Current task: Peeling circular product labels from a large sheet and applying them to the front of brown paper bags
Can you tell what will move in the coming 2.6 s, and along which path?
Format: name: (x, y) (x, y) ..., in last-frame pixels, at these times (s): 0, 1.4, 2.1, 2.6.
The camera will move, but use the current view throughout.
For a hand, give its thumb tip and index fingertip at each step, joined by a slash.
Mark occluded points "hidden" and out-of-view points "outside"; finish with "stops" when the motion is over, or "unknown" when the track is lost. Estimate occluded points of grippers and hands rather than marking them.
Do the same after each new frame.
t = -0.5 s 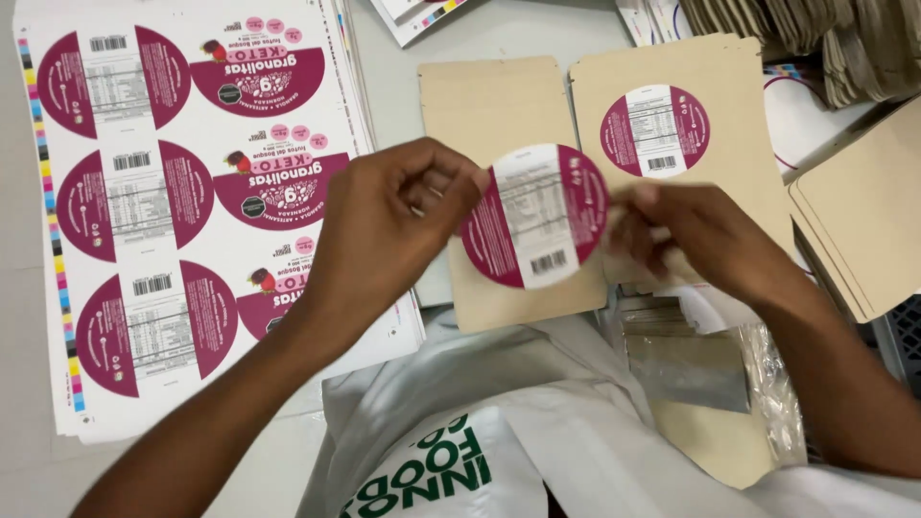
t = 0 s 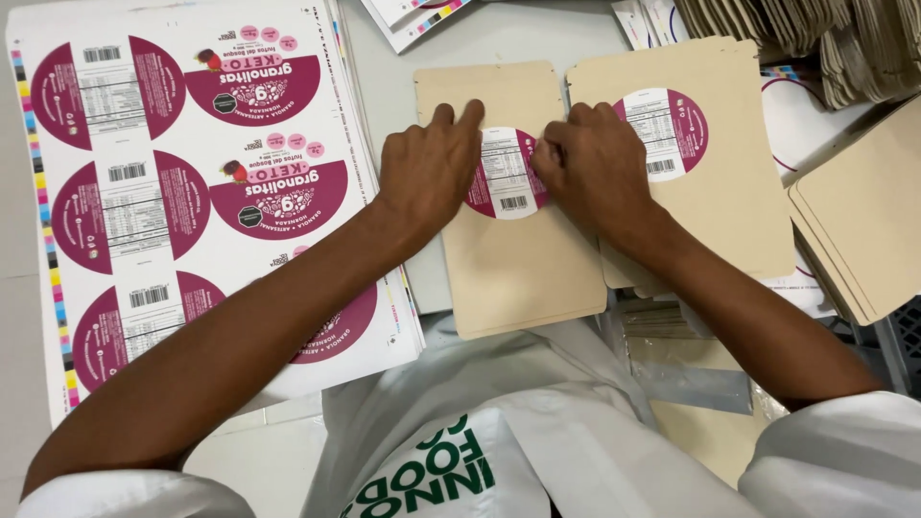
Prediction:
round magenta nutrition label: (505, 173) (630, 148) stops
sheet of round magenta labels: (202, 209) (202, 209) (233, 170) (257, 304)
left hand: (465, 140)/(462, 128) (389, 392)/(361, 257) (239, 188)/(215, 163) (524, 369)/(525, 262)
right hand: (542, 140)/(550, 148) (724, 131)/(764, 91) (344, 399)/(328, 264) (423, 376)/(415, 352)

